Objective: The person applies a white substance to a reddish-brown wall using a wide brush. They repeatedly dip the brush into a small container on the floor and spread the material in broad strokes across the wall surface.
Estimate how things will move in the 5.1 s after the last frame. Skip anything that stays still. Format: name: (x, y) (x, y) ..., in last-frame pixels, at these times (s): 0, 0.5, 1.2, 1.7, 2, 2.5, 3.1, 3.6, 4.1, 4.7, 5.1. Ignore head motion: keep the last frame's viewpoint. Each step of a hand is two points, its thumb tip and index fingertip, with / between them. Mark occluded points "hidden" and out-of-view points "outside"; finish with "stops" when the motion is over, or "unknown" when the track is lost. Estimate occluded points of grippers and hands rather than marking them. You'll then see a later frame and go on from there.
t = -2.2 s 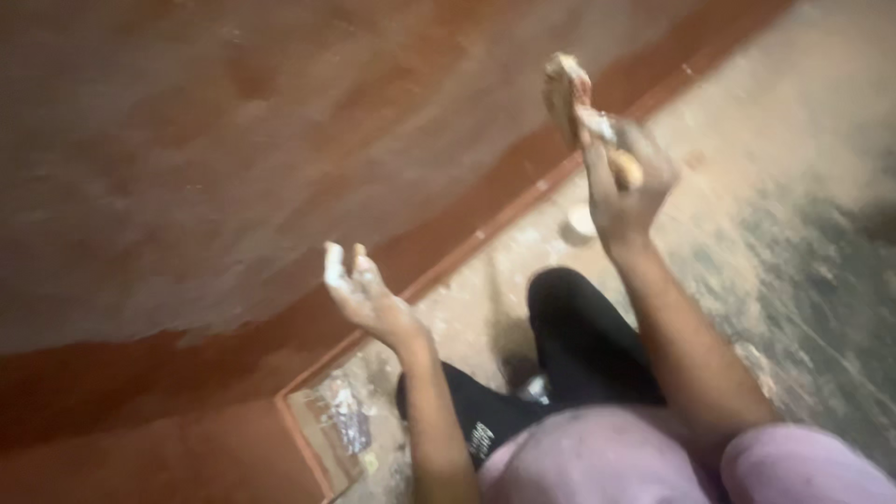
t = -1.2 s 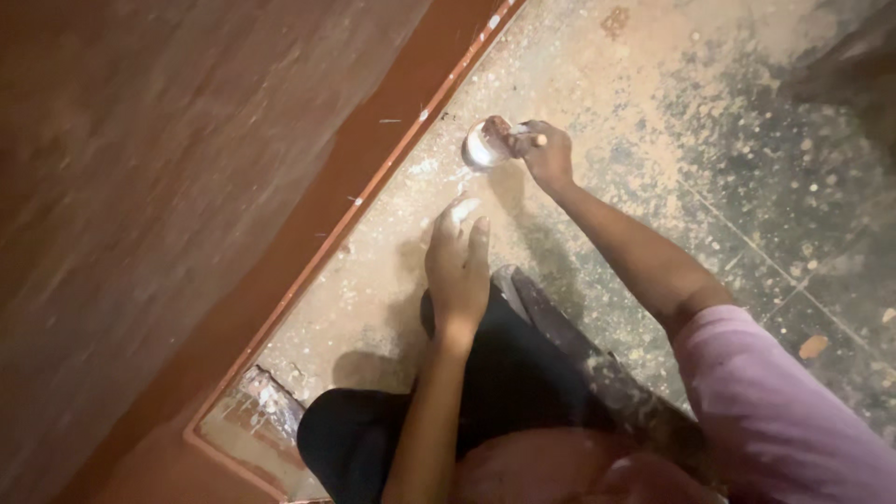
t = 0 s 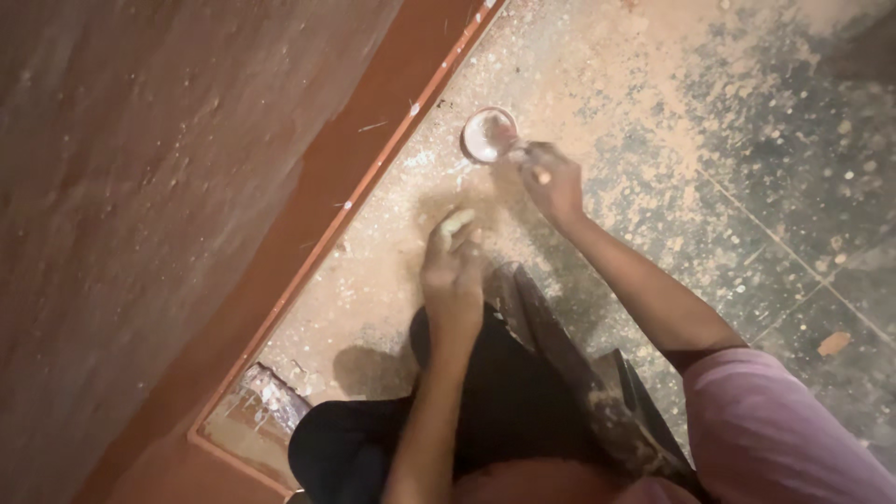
wide paintbrush with wooden handle: (515, 150) (506, 188) (573, 173) (537, 3) (194, 22) outside outside outside outside hidden outside
left hand: (476, 238)/(468, 213) (438, 259)/(436, 237) (368, 273)/(369, 256) (228, 325)/(227, 301) (112, 396)/(106, 368) outside outside outside outside outside outside
right hand: (523, 166)/(523, 154) (518, 202)/(513, 187) (583, 152)/(588, 148) (630, 57)/(618, 25) (353, 105)/(333, 52) outside outside outside outside outside outside

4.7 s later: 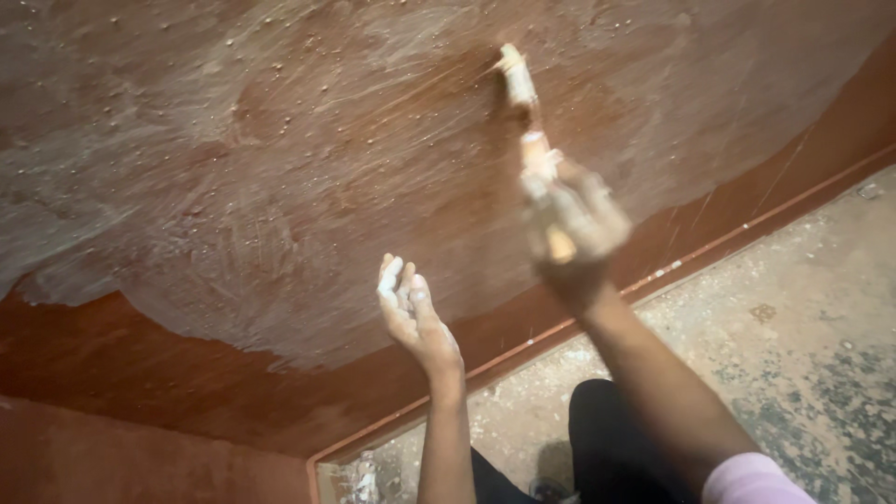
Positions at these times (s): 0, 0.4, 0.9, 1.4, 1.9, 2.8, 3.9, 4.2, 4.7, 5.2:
wide paintbrush with wooden handle: (531, 137) (444, 222) (529, 183) (600, 172) (465, 257) (513, 246) (577, 249) (487, 293) (535, 267) (504, 275)
left hand: (417, 281)/(398, 263) (412, 282)/(391, 265) (429, 280)/(410, 262) (427, 269)/(408, 250) (409, 288)/(390, 272) (425, 292)/(408, 277) (467, 325)/(450, 307) (449, 330)/(432, 313) (449, 340)/(428, 322) (414, 355)/(394, 337)
right hand: (535, 193)/(535, 176) (464, 268)/(472, 255) (534, 230)/(528, 214) (609, 211)/(613, 199) (494, 304)/(496, 289) (530, 294)/(537, 277) (580, 291)/(584, 279) (512, 337)/(507, 321) (542, 305)/(543, 293) (518, 320)/(518, 305)

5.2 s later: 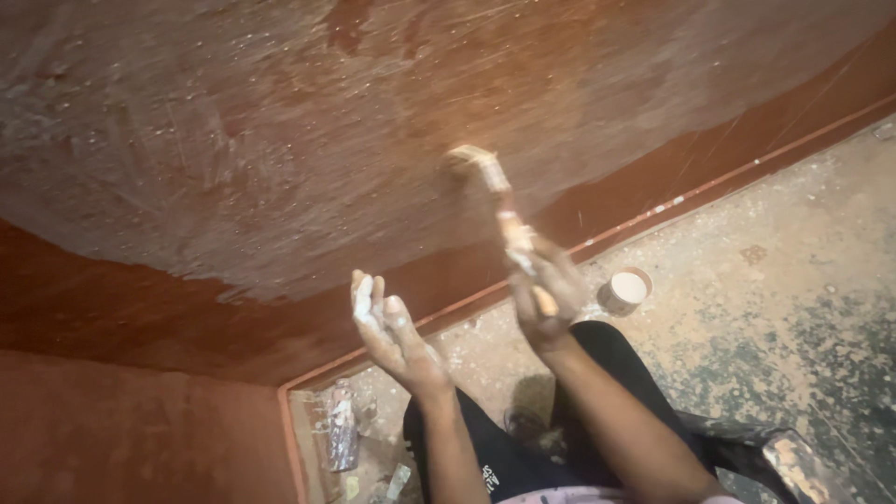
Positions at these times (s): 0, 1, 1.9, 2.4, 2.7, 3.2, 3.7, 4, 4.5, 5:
wide paintbrush with wooden handle: (505, 213) (464, 230) (447, 265) (535, 240) (437, 281) (532, 250) (425, 294) (531, 252) (475, 276) (561, 241)
left hand: (390, 303)/(366, 280) (366, 319)/(345, 297) (422, 308)/(394, 281) (428, 300)/(405, 277) (412, 312)/(390, 291) (423, 310)/(403, 290) (409, 317)/(387, 300) (424, 315)/(405, 297) (421, 321)/(401, 302) (475, 304)/(457, 285)
right hand: (517, 268)/(519, 250) (474, 283)/(470, 262) (461, 310)/(451, 293) (532, 288)/(530, 268) (447, 321)/(438, 306) (528, 283)/(533, 271) (445, 332)/(438, 316) (530, 287)/(533, 276) (489, 309)/(487, 293) (570, 282)/(570, 264)

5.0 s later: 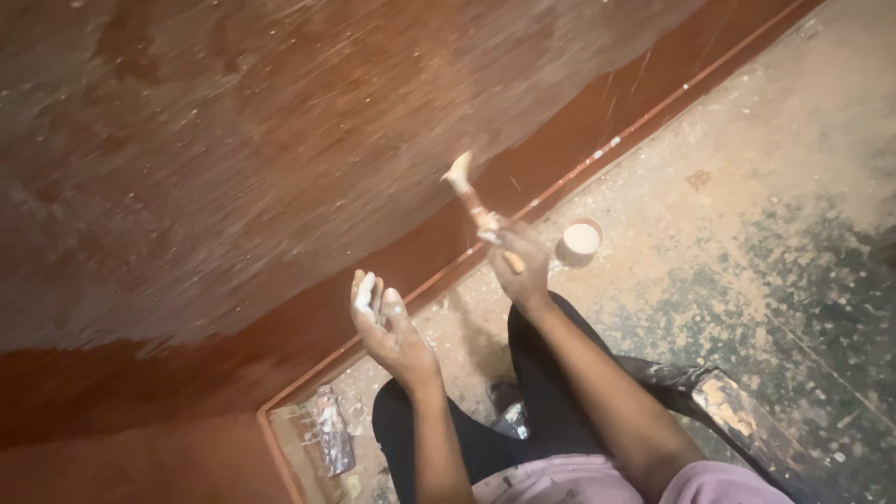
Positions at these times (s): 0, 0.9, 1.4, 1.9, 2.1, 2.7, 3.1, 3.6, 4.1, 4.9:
wide paintbrush with wooden handle: (477, 210) (474, 231) (498, 205) (482, 216) (507, 208) (456, 244) (611, 194) (644, 191) (644, 212) (635, 230)
left hand: (390, 296)/(370, 280) (434, 277)/(418, 261) (404, 292)/(388, 278) (392, 306)/(376, 291) (394, 308)/(377, 293) (387, 311)/(378, 300) (441, 294)/(433, 282) (444, 299)/(448, 293) (515, 303)/(513, 289) (527, 323)/(527, 313)
right hand: (495, 250)/(490, 231) (497, 258)/(493, 243) (504, 241)/(514, 223) (494, 251)/(491, 235) (508, 245)/(510, 230) (472, 271)/(473, 255) (631, 197)/(625, 191) (658, 183)/(655, 187) (660, 205)/(662, 201) (628, 250)/(629, 253)

